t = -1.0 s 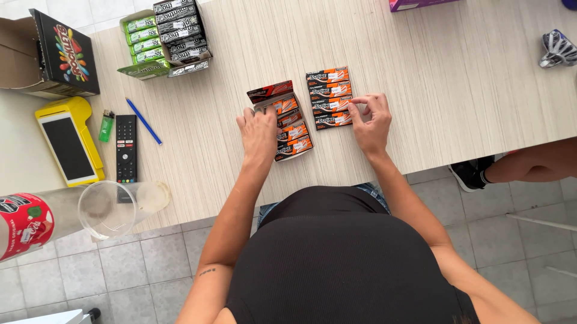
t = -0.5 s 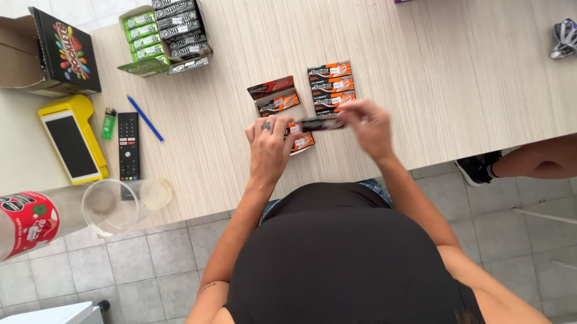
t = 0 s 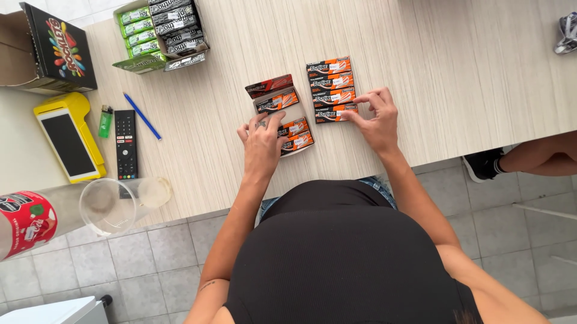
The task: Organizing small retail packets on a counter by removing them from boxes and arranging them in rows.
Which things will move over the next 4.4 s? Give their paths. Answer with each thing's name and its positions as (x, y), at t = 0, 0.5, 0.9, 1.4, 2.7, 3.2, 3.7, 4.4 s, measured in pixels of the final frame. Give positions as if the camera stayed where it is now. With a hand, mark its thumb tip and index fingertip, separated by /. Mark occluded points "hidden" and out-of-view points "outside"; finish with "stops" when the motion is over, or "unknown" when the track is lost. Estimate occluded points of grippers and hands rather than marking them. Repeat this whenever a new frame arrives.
orange and black gum packet: (292, 129) (297, 130) (330, 88) (324, 66) stops
orange and black gum packet: (277, 103) (277, 103) (277, 103) (279, 106) (329, 80) stops
orange and black gum packet: (296, 142) (296, 142) (296, 142) (296, 142) (298, 132) (305, 113) (298, 140) (280, 129)
left hand: (284, 142)/(283, 116) (295, 138)/(295, 121) (284, 118)/(283, 108) (278, 117)/(275, 104) (291, 141)/(291, 133) (297, 117)/(296, 106) (299, 154)/(287, 123) (274, 138)/(275, 139)
right hand: (341, 111)/(355, 102) (330, 126)/(342, 105) (345, 72)/(348, 65) (342, 55)/(347, 54) (350, 75)/(354, 70) (314, 108)/(316, 87) (306, 134)/(301, 129) (353, 78)/(365, 69)

